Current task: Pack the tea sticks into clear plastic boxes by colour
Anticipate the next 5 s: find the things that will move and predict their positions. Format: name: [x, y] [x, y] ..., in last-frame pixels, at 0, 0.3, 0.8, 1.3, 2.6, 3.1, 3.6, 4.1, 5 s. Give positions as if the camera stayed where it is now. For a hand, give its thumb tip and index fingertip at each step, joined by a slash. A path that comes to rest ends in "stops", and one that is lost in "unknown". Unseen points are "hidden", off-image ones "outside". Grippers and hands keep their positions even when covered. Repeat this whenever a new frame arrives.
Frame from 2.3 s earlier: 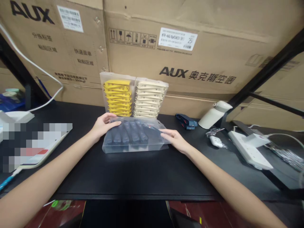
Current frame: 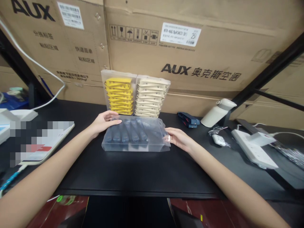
clear plastic box of dark blue tea sticks: [135, 134] [136, 134] [136, 136] [138, 135] [143, 141] [143, 141] [146, 146] [136, 135] [137, 134]
dark blue tea stick: [192, 122] [192, 122] [192, 122] [192, 122] [192, 122] [192, 122] [192, 122] [194, 120] [184, 131]
dark blue tea stick: [152, 130] [153, 130] [151, 134] [152, 132] [152, 139] [153, 138] [158, 144] [149, 133] [150, 133]
left hand: [123, 122]/[118, 116] [123, 121]/[118, 116] [125, 123]/[121, 117] [125, 122]/[120, 117] [130, 126]/[126, 120] [129, 126]/[126, 121] [132, 128]/[129, 122] [124, 122]/[121, 116] [116, 110]/[119, 113]
right hand: [163, 130]/[164, 130] [165, 130]/[165, 128] [162, 142]/[156, 136] [164, 135]/[161, 131] [158, 147]/[154, 142] [157, 141]/[153, 136] [156, 140]/[150, 132] [188, 117]/[190, 114] [178, 121]/[179, 128]

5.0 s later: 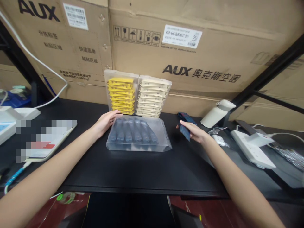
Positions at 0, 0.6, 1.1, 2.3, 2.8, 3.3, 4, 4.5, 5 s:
dark blue tea stick: [185, 131] [175, 133] [173, 130] [164, 131] [164, 130] [162, 132] [159, 133] [164, 132] [162, 132]
dark blue tea stick: [151, 132] [150, 133] [150, 132] [150, 131] [150, 132] [150, 133] [144, 134] stops
left hand: [118, 109]/[121, 112] [126, 120]/[124, 115] stops
right hand: [179, 121]/[179, 128] [172, 126]/[173, 129] [171, 126]/[174, 126] [161, 136]/[167, 132] [172, 135]/[170, 131] [165, 136]/[161, 129] [164, 138]/[160, 128] [172, 133]/[168, 125] [166, 131]/[164, 126]

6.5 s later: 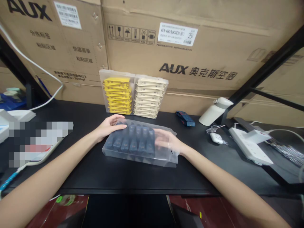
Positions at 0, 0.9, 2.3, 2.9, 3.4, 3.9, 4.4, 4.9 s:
clear plastic box of dark blue tea sticks: [140, 142] [135, 134] [132, 131] stops
dark blue tea stick: [151, 141] [149, 133] [146, 128] stops
dark blue tea stick: [186, 117] [185, 117] [169, 126] [168, 121] [166, 129] [158, 124] [157, 127] [153, 128]
dark blue tea stick: [142, 139] [141, 132] [138, 128] stops
left hand: [128, 127]/[125, 119] [123, 121]/[119, 115] [120, 118]/[116, 114] stops
right hand: [155, 144]/[150, 131] [180, 120]/[182, 117] [172, 119]/[172, 126] [171, 122]/[173, 122] [173, 126]/[171, 127] [165, 127]/[163, 125] [165, 123]/[161, 128] [162, 131]/[161, 132]

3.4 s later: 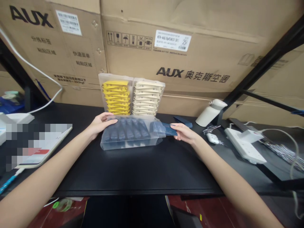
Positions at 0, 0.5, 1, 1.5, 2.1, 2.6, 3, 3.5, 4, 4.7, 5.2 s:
dark blue tea stick: [164, 129] [155, 124] [154, 127] [151, 128] [151, 129] [152, 133] [152, 134] [152, 132] [154, 130] [163, 125] [158, 128]
right hand: [170, 126]/[168, 128] [162, 128]/[161, 126] [163, 124]/[158, 128] [160, 132]/[159, 132] [161, 132]/[159, 128] [161, 138]/[161, 140] [163, 143]/[165, 147] [163, 140]/[159, 139] [160, 133]/[164, 133] [169, 126]/[171, 127] [169, 127]/[168, 127]

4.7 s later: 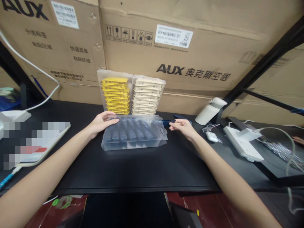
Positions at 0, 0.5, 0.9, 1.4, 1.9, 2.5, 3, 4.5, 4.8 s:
dark blue tea stick: [147, 131] [146, 131] [146, 134] [145, 135] [145, 135] [142, 132] stops
dark blue tea stick: [162, 124] [158, 127] [155, 131] [154, 133] [152, 136] [150, 132] [148, 128] [149, 129] [149, 131]
dark blue tea stick: [182, 118] [182, 118] [182, 118] [182, 118] [182, 118] [182, 119] [176, 119] [171, 125] [168, 129]
right hand: [169, 124]/[171, 125] [169, 125]/[168, 125] [166, 129]/[162, 128] [161, 133]/[157, 131] [161, 135]/[153, 132] [183, 116]/[184, 115] [182, 114]/[181, 118] [170, 125]/[166, 122] [166, 129]/[164, 126]

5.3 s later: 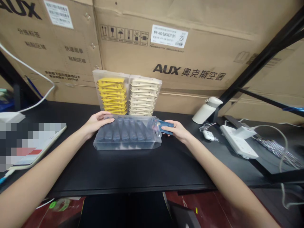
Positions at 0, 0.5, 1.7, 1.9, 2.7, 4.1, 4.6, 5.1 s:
clear plastic box of dark blue tea sticks: [127, 133] [127, 133] [128, 136] [128, 135] [140, 117] [144, 118] [137, 125] [143, 122]
dark blue tea stick: [162, 127] [154, 125] [153, 131] [152, 130] [142, 99] [137, 94] hidden hidden
left hand: [116, 120]/[112, 115] [116, 120]/[112, 115] [117, 121]/[113, 116] [117, 121]/[113, 116] [121, 131]/[119, 111] [125, 136]/[119, 125] unknown
right hand: [160, 129]/[160, 125] [158, 127]/[161, 126] [158, 134]/[153, 138] [167, 122]/[150, 134] [150, 94]/[158, 94] [171, 111]/[165, 106] [153, 121]/[147, 112] [150, 125]/[149, 115]

